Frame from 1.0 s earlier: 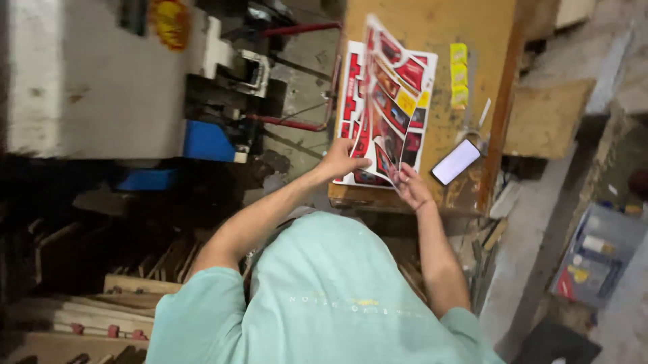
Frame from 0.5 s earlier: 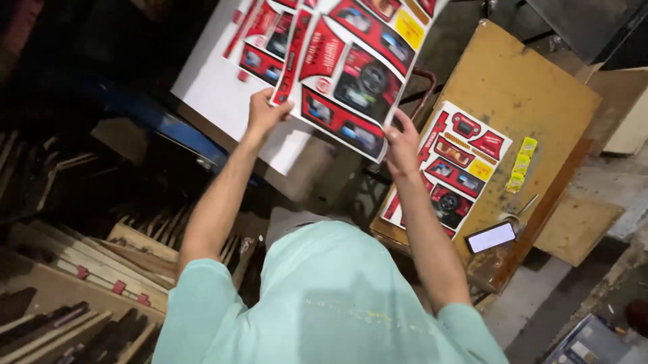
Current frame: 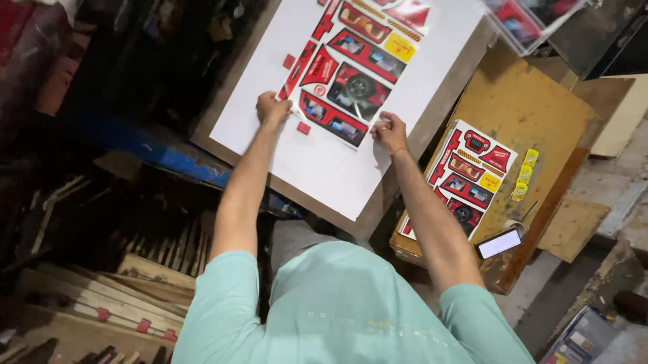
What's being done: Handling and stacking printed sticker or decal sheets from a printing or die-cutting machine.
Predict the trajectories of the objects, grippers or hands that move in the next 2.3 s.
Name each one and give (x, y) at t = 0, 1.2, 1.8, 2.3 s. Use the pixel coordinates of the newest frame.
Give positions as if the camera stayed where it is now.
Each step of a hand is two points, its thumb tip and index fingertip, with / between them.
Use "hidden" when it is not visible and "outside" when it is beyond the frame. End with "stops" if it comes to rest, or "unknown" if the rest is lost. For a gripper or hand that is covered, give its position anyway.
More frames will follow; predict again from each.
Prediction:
red printed car sticker sheet: (356, 66) hidden (288, 107) (288, 107)
red printed car sticker sheet: (466, 182) (484, 186) (433, 134) (350, 73)
left hand: (287, 104)/(282, 102) (442, 232)/(439, 231) (381, 174)/(378, 169) (285, 110)/(278, 109)
right hand: (381, 125)/(383, 111) (452, 232)/(453, 230) (453, 197)/(451, 175) (370, 130)/(377, 117)

